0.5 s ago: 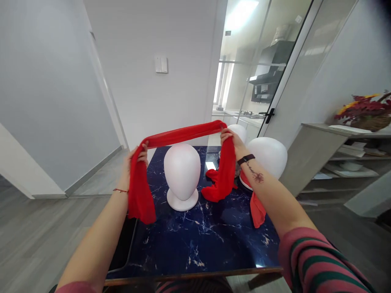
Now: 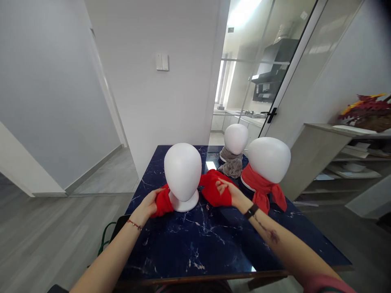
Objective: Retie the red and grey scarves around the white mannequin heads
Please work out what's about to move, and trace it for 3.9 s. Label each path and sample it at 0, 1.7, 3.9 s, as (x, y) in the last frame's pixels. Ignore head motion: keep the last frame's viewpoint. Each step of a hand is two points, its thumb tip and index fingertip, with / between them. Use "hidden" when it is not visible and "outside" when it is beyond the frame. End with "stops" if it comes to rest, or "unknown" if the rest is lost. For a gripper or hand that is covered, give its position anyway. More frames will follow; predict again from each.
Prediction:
bright red scarf: (211, 187) (184, 210) (206, 201)
left hand: (167, 192)/(170, 187) (156, 216)/(152, 201) (178, 203)/(184, 199)

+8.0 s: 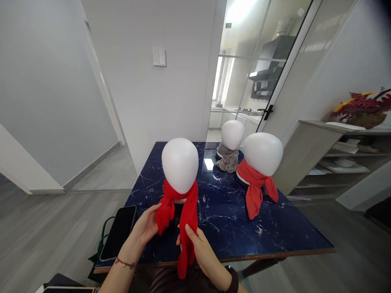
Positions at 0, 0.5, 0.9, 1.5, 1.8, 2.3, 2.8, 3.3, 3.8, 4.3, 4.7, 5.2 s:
bright red scarf: (186, 205) (182, 210) (178, 214) (179, 208) (180, 208) (180, 208) (180, 209) (181, 203) (183, 208) stops
left hand: (164, 206)/(168, 203) (162, 225)/(175, 214) (176, 225)/(179, 215) (178, 231)/(185, 223) (177, 226)/(176, 208) (171, 214)/(177, 213) (177, 220)/(179, 214) (183, 214)/(181, 210) (180, 204)/(182, 203) (178, 207)/(176, 201) (183, 207)/(182, 202) (181, 205)/(178, 208)
right hand: (188, 224)/(179, 228) (185, 223)/(179, 243) (175, 233)/(172, 244) (174, 225)/(177, 213) (184, 216)/(186, 213) (186, 228)/(182, 214) (179, 244)/(182, 217) (184, 217)/(179, 213) (193, 205)/(186, 203) (188, 200)/(187, 204) (185, 197)/(183, 202) (186, 213)/(187, 206)

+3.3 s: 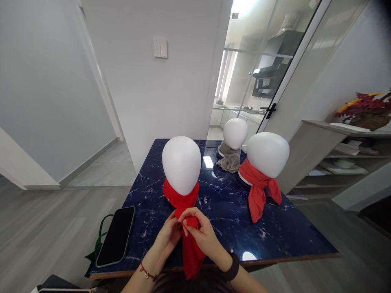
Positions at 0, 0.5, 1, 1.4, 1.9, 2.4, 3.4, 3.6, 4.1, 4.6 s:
left hand: (184, 217)/(183, 212) (182, 206)/(184, 205) (179, 209)/(177, 203) (184, 208)/(183, 203) (182, 207)/(179, 210) (156, 210)/(154, 220) (187, 211)/(182, 208) (185, 213)/(178, 208) (170, 190)/(166, 181) (172, 190)/(169, 182)
right hand: (186, 222)/(182, 218) (195, 207)/(188, 206) (189, 202)/(189, 206) (187, 198)/(184, 204) (187, 216)/(188, 208) (205, 187)/(204, 187) (186, 221)/(190, 224) (188, 223)/(190, 222) (199, 185)/(197, 184) (201, 184)/(198, 183)

